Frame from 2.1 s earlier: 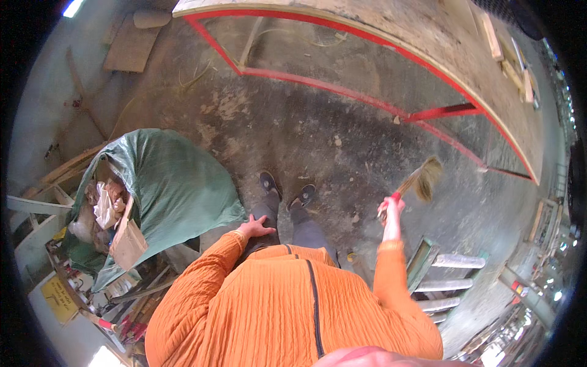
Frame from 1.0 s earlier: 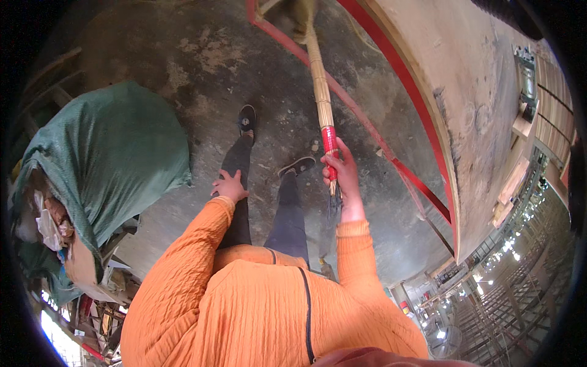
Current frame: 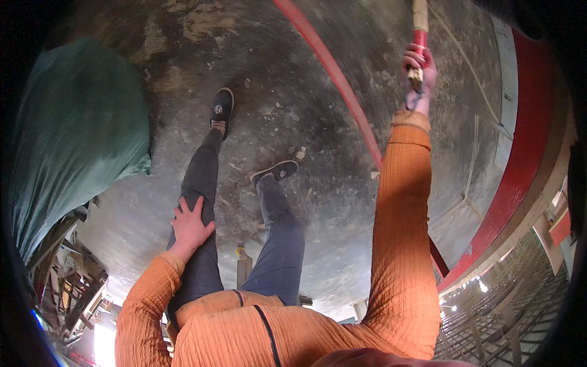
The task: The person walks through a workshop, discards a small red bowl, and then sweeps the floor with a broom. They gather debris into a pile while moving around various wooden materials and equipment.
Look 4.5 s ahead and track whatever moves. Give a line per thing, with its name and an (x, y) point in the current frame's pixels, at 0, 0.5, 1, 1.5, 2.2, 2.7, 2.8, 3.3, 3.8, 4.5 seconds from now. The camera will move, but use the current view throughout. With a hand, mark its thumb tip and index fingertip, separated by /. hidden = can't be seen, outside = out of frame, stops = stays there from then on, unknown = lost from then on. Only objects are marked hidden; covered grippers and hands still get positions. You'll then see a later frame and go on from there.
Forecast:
straw broom with red grip: (420, 17) (410, 216) (445, 16) (446, 64) outside (370, 132) (395, 188) (367, 249) (361, 288) (410, 267)
left hand: (211, 226)/(199, 198) (214, 220)/(204, 193) (212, 208)/(200, 188) (206, 204)/(192, 187) (204, 196)/(192, 179) (205, 191)/(193, 179) (207, 191)/(196, 179) (217, 199)/(215, 173) (293, 272)/(291, 251) (384, 269)/(390, 240)
right hand: (426, 48)/(419, 46) (418, 219)/(416, 215) (455, 75)/(444, 74) (440, 70)/(439, 74) outside (363, 234)/(372, 217) (374, 243)/(378, 236) (324, 326)/(331, 305) (342, 291)/(342, 288) (398, 269)/(399, 266)

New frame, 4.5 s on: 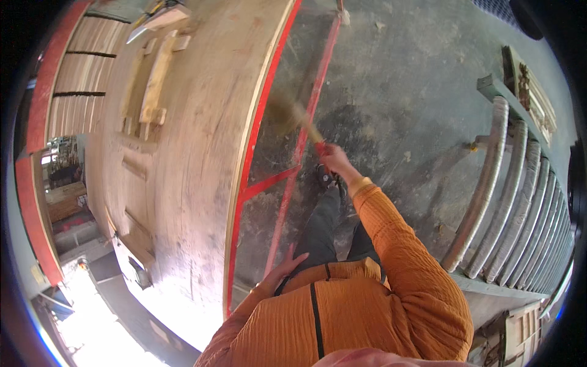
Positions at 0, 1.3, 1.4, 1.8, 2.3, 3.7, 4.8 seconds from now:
straw broom with red grip: (307, 124) (276, 68) (265, 75) (317, 33) (352, 115) (428, 76) outside
left hand: (307, 253)/(293, 242) (331, 226)/(316, 204) (331, 224)/(316, 202) (332, 220)/(317, 196) (334, 207)/(319, 198) (316, 124)/(311, 124) outside/(345, 4)
right hand: (320, 157)/(319, 149) (274, 105)/(270, 99) (279, 116)/(272, 108) (322, 64)/(326, 52) (416, 163)/(402, 149) (419, 91)/(418, 92) outside

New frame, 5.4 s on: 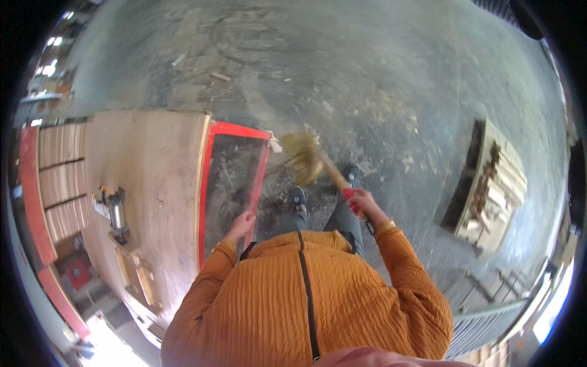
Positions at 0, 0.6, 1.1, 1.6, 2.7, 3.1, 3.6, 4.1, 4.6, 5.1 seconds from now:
straw broom with red grip: (328, 168) (294, 118) (343, 22) (235, 74) outside outside (120, 40) (102, 108) (90, 174) (113, 133)
left hand: (259, 214)/(256, 212) (288, 202)/(285, 204) (254, 168)/(255, 173) (273, 108)/(273, 113) (196, 56)/(199, 61) (156, 65)/(158, 69) (143, 73)/(148, 75) (133, 87)/(137, 86) (120, 104)/(125, 102) (108, 102)/(111, 101)
right hand: (354, 194)/(353, 189) (336, 149)/(331, 137) (338, 54)/(345, 46) (261, 63)/(259, 66) outside outside (128, 28)/(129, 29) (107, 76)/(106, 83) (89, 154)/(89, 160) (103, 140)/(108, 141)

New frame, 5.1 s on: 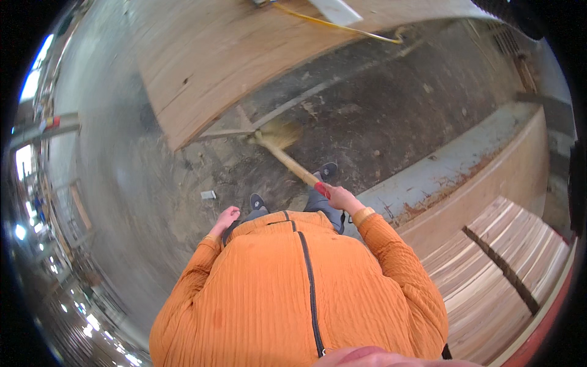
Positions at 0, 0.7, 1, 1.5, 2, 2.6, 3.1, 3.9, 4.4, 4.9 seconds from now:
straw broom with red grip: (290, 163) (181, 163) (191, 158) (133, 138) (191, 236) (139, 170) (217, 251) (181, 253) (148, 193) (136, 224)
short wooden stick: (187, 117) (187, 117) (184, 124) (162, 123) (146, 123) stops
small white wrapper: (208, 195) (208, 195) (208, 195) (208, 195) (208, 195) (136, 154) (132, 158) (128, 163) stops
left hand: (242, 211)/(241, 208) (196, 248)/(198, 247) (211, 261)/(214, 259) (223, 252)/(226, 250) (238, 239)/(241, 236) (243, 252)/(248, 249) (250, 241)/(256, 238) (260, 247)/(265, 245) (194, 241)/(197, 239) (181, 245)/(185, 246)
right hand: (330, 197)/(324, 182) (201, 185)/(203, 181) (212, 187)/(212, 174) (145, 141)/(149, 143) (198, 213)/(201, 212) (156, 166)/(154, 163) (194, 220)/(201, 222) (186, 232)/(183, 232) (146, 170)/(147, 170) (137, 205)/(139, 204)

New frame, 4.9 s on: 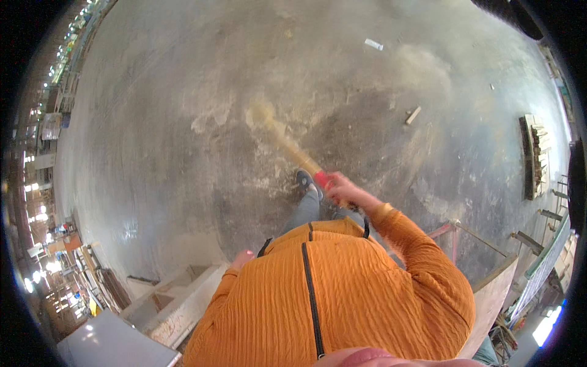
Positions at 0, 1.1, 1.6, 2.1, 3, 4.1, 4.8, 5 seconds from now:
straw broom with red grip: (293, 150) (292, 65) (396, 14) (253, 35) outside outside outside outside
left hand: (257, 246)/(255, 250) (285, 120)/(284, 122) (249, 90)/(248, 96) (275, 75)/(274, 78) (289, 22)/(288, 28) outside outside outside
right hand: (327, 193)/(326, 177) (330, 87)/(323, 80) (382, 32)/(388, 31) (287, 38)/(281, 40) outside outside outside outside

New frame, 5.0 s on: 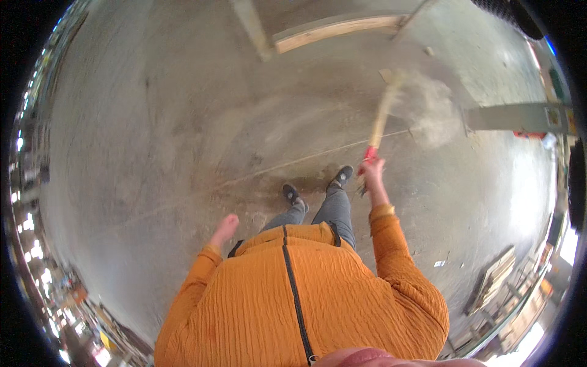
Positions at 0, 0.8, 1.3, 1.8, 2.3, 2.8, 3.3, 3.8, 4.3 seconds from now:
straw broom with red grip: (381, 121) (444, 61) (405, 81) (470, 76) (451, 141) (497, 185) (498, 96) (478, 54) (482, 50)
small wooden block: (428, 51) (428, 51) (428, 51) (428, 51) (428, 51) (428, 51) (428, 51) (428, 51) (453, 51)
left hand: (240, 220)/(241, 219) (330, 148)/(325, 149) (363, 103)/(357, 104) (350, 98)/(343, 98) (386, 68)/(381, 68) (428, 91)/(421, 91) (436, 69)/(430, 69) (440, 58)/(437, 61) (445, 47)/(439, 49)
right hand: (362, 162)/(373, 155) (430, 75)/(433, 76) (425, 117)/(420, 111) (455, 96)/(461, 96) (451, 168)/(450, 166) (481, 190)/(481, 195) (490, 102)/(490, 103) (490, 79)/(488, 79) (486, 61)/(486, 64)

